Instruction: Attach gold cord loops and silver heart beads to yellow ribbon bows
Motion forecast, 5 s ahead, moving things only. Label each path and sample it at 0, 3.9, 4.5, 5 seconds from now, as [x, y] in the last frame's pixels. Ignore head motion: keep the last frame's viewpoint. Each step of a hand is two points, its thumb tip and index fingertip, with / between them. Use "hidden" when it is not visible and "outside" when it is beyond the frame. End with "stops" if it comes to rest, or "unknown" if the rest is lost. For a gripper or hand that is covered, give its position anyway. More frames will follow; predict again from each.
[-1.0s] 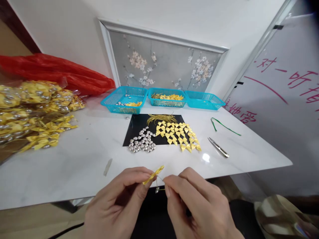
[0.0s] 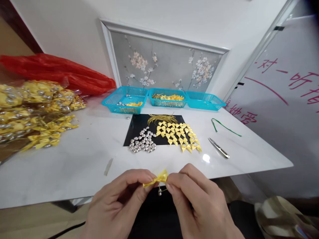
yellow ribbon bow with silver heart bead: [157, 179] hidden [165, 191] [165, 194]

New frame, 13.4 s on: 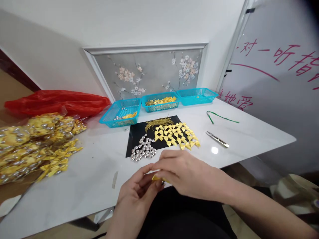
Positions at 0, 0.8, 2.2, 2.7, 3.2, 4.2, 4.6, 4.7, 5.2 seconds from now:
yellow ribbon bow with silver heart bead: [157, 178] [161, 169] hidden hidden [160, 165] [160, 163] stops
gold cord strand: hidden hidden hidden hidden [163, 138] [167, 168] [169, 180] [168, 182] [168, 184]
left hand: [164, 175]/[159, 164] [159, 167]/[161, 164] unknown
right hand: [163, 169]/[158, 180] [177, 147]/[168, 148] [160, 129]/[161, 126] [159, 125]/[161, 122] [158, 131]/[167, 139] [173, 171]/[169, 177] [174, 166]/[179, 181] [172, 172]/[178, 185] [172, 176]/[179, 189]

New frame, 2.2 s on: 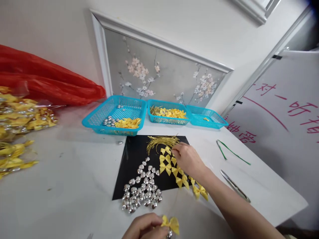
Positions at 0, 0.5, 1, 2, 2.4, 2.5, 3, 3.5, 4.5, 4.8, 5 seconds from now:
gold cord strand: hidden hidden [193, 188] outside outside outside outside outside outside outside outside
right hand: [169, 152]/[171, 148] [170, 146]/[172, 142] [190, 175]/[197, 188] outside outside outside outside outside outside unknown

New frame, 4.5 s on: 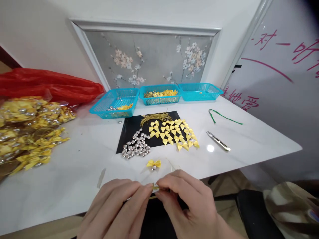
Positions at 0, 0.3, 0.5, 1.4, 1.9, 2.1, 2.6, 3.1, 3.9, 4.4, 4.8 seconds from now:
yellow ribbon bow with silver heart bead: [154, 164] [154, 164] [154, 164] [154, 164] [154, 164] [154, 164] [154, 164] [154, 164] [151, 166] [148, 170] [148, 184]
gold cord strand: [154, 195] [154, 192] [154, 193] [156, 200] [156, 199] [154, 209] [154, 201] [164, 184] [147, 178] [147, 196] [144, 207]
thin sewing needle: hidden hidden hidden [157, 192] [163, 173] [156, 191] hidden hidden hidden hidden hidden
left hand: [135, 197]/[148, 190] [136, 201]/[147, 193] [138, 196]/[149, 190] [147, 192]/[155, 199] [146, 195]/[157, 195] [145, 194]/[155, 196] [147, 196]/[156, 202] [151, 178]/[155, 187] [145, 165]/[147, 171] [145, 177]/[148, 186] [143, 183]/[146, 198]
right hand: [162, 190]/[154, 193] [164, 189]/[150, 195] [166, 191]/[149, 197] [166, 188]/[155, 196] [166, 189]/[157, 199] [164, 193]/[152, 197] [163, 191]/[154, 200] [164, 169]/[158, 177] [161, 159]/[161, 164] [160, 166]/[155, 171] [158, 177]/[154, 185]

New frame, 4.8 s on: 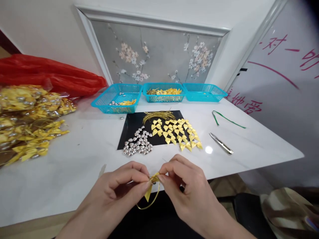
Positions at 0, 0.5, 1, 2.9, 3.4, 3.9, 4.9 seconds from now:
yellow ribbon bow with silver heart bead: [152, 183] [153, 184] [149, 190] [148, 191] [147, 193] [145, 192] [148, 190]
gold cord strand: [149, 206] [152, 219] [153, 219] [150, 212] [149, 214] [148, 215] [148, 209]
thin sewing needle: hidden hidden [158, 194] [160, 173] hidden hidden hidden
left hand: [148, 181]/[150, 197] [147, 191]/[150, 205] [142, 202]/[151, 212] unknown
right hand: [163, 176]/[159, 183] [165, 183]/[161, 185] [161, 194]/[153, 198] [166, 197]/[153, 208] [161, 195]/[150, 201] [156, 190]/[151, 203] [157, 188]/[155, 202]

